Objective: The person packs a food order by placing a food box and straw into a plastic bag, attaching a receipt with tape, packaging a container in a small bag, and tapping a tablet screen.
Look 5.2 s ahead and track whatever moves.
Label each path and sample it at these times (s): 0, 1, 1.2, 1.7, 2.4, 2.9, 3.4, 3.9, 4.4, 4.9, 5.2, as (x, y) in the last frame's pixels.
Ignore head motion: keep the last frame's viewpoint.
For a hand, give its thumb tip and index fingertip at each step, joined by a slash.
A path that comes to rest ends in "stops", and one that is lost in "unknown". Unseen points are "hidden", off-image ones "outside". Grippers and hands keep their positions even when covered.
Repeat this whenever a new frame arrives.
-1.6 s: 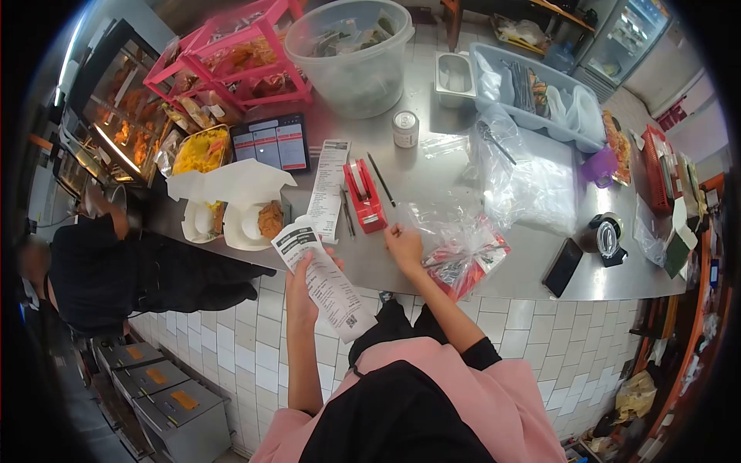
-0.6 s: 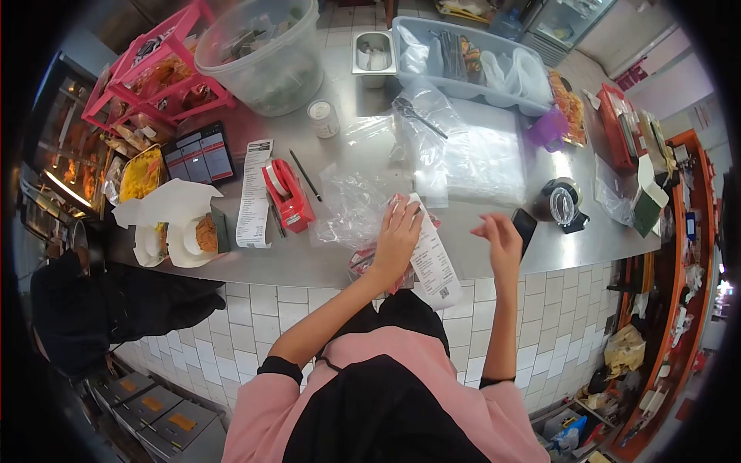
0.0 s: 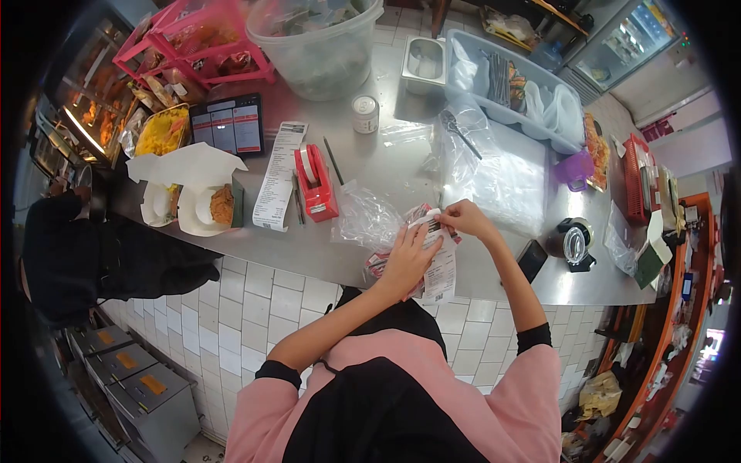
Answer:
printed order receipt with QR code: (438, 257) (425, 255) (425, 255) (425, 255) (423, 251) (435, 249) (429, 242) (423, 247) stops
small clear plastic bag: hidden hidden hidden hidden hidden hidden hidden (596, 110) (525, 254) (521, 262) (527, 258)
left hand: (428, 258)/(440, 239) (315, 230)/(326, 229) (307, 225)/(322, 223) (335, 221)/(337, 220) (427, 205)/(421, 201) (458, 190)/(458, 186) (461, 246)/(463, 239) (533, 212)/(536, 207) (514, 220)/(513, 219) (518, 251)/(515, 247) (521, 256)/(523, 246)
right hand: (435, 217)/(446, 227) (312, 196)/(319, 187) (308, 210)/(317, 201) (340, 309)/(344, 295) (410, 281)/(418, 285) (536, 125)/(534, 129) (545, 87)/(547, 90) (585, 146)/(582, 137) (525, 303)/(520, 292) (531, 260)/(536, 252) (532, 255)/(528, 251)

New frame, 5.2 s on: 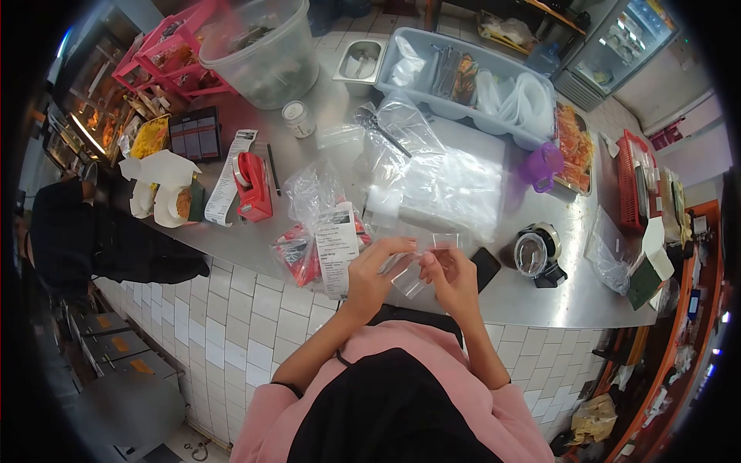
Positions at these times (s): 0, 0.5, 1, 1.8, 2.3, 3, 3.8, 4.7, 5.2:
small clear plastic bag: (417, 262) (415, 262) (427, 253) (423, 265) (445, 274) (440, 241) (440, 243) (432, 253) (436, 253)
lidded plastic cup of brown drink: (527, 253) (527, 253) (527, 253) (527, 253) (527, 253) (527, 253) (527, 253) (485, 242) (435, 254)
left hand: (409, 258)/(408, 247) (407, 259)/(411, 250) (420, 284)/(426, 255) (418, 271)/(418, 251) (445, 263)/(447, 248) (424, 231)/(425, 212) (404, 232)/(400, 218) (418, 237)/(422, 227) (407, 245)/(406, 237)
right hand: (423, 259)/(425, 254) (426, 261)/(429, 253) (443, 256)/(443, 251) (439, 262)/(442, 254) (438, 257)/(447, 272) (470, 239)/(470, 224) (483, 245)/(488, 246) (480, 264)/(497, 218) (452, 276)/(464, 242)

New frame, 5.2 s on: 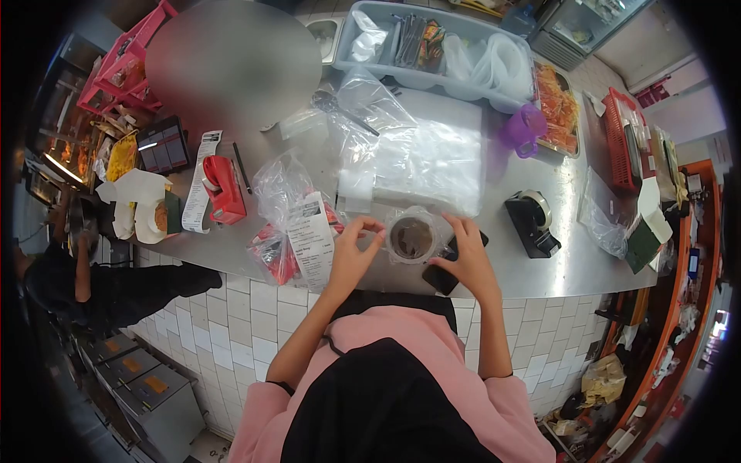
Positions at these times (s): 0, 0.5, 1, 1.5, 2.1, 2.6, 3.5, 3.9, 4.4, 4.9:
small clear plastic bag: (413, 236) (415, 239) (421, 252) (408, 269) (398, 261) (403, 266) (402, 264) (395, 271) (392, 275) (381, 278)
lidded plastic cup of brown drink: (412, 237) (413, 238) (419, 246) (404, 262) stops
left hand: (381, 232)/(379, 223) (387, 232)/(390, 231) (410, 277)/(420, 246) (401, 258)/(413, 256) (401, 273)/(408, 267) (390, 285)/(401, 277) (393, 275)/(391, 274) (391, 270)/(395, 269) (394, 288)/(394, 276) (379, 287)/(383, 277)
right hand: (433, 258)/(443, 221) (457, 246)/(458, 243) (462, 275)/(463, 264) (436, 257)/(435, 244) (410, 272)/(413, 258) (420, 273)/(420, 272) (431, 258)/(430, 249) (402, 280)/(402, 274) (397, 281)/(399, 272) (396, 286)/(389, 273)

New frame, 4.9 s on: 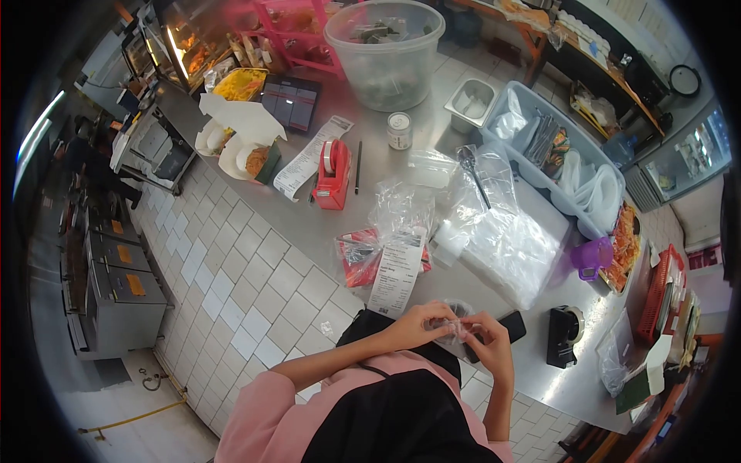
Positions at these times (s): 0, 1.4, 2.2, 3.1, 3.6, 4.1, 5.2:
small clear plastic bag: (454, 324) (253, 284) hidden hidden (233, 244) (257, 190) (336, 187)
lidded plastic cup of brown drink: (454, 319) (261, 291) hidden hidden (242, 259) (278, 208) (352, 202)
left hand: (450, 330)/(456, 324) (251, 296)/(253, 302) (272, 317)/(273, 322) (268, 305)/(268, 311) (211, 246)/(228, 245) (211, 206)/(244, 186) (358, 242)/(357, 166)
right hand: (460, 335)/(462, 323) (310, 113)/(309, 99) (310, 112)/(304, 100) (312, 116)/(304, 102) (386, 164)/(398, 144) (397, 203)/(402, 192) (344, 223)/(356, 202)

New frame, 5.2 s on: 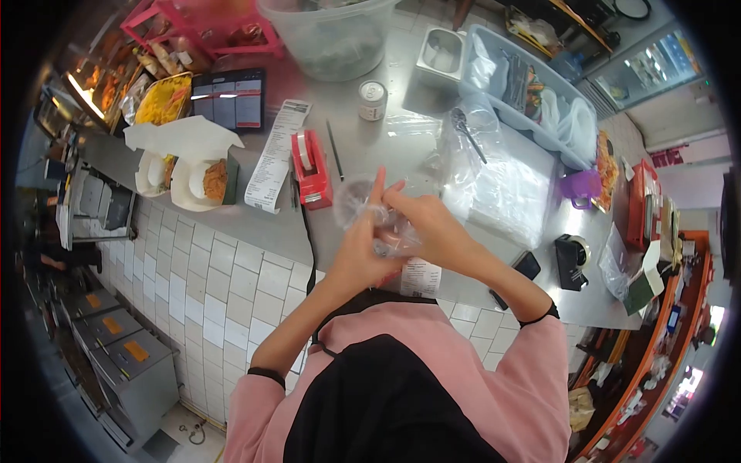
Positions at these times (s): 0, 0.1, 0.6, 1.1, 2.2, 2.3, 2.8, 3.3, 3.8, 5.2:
clear plastic bag with red food box: (397, 257) (395, 256) (394, 259) (392, 256) (403, 240) (402, 242) (392, 251) (378, 248) (377, 238) (385, 245)
small clear plastic bag: (361, 206) (385, 194) (382, 195) (387, 175) (365, 176) (367, 176) hidden hidden hidden hidden
lidded plastic cup of brown drink: (360, 204) (385, 192) (382, 194) (387, 174) (364, 175) (366, 174) hidden hidden hidden hidden
thin wrapped straw: hidden hidden hidden hidden hidden (457, 68) (440, 193) (446, 212) (430, 224) (399, 218)
left hand: (409, 260)/(380, 173) (405, 246)/(395, 171) (404, 243)/(401, 239) (377, 217)/(376, 203) (384, 179)/(390, 192) (382, 172)/(392, 186) (406, 187)/(402, 184) (397, 196)/(393, 181) (386, 194)/(371, 180) (392, 220)/(399, 212)
right hand: (384, 244)/(388, 215) (398, 235)/(402, 204) (430, 227)/(411, 200) (409, 223)/(394, 201) (449, 55)/(450, 55) (452, 52)/(451, 55) (416, 198)/(421, 192) (441, 216)/(441, 212) (419, 221)/(424, 221) (398, 219)/(396, 216)

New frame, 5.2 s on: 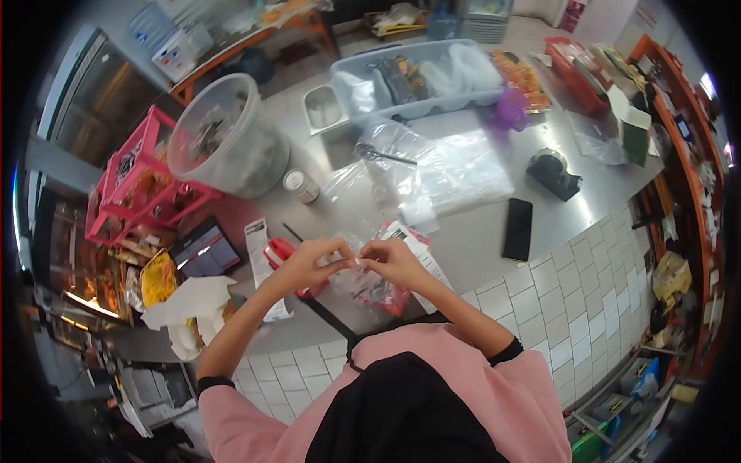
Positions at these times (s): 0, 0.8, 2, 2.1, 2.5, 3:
clear plastic bag with red food box: (384, 285) (377, 282) (374, 283) (375, 283) (390, 278) (564, 357)
left hand: (350, 267)/(353, 257) (347, 281)/(344, 276) (360, 280)/(356, 273) (362, 280)/(358, 272) (352, 277)/(350, 266) (571, 318)/(574, 311)
right hand: (361, 262)/(360, 260) (370, 269)/(362, 267) (372, 271)/(365, 272) (374, 271)/(367, 273) (401, 302)/(394, 304) (571, 348)/(564, 342)

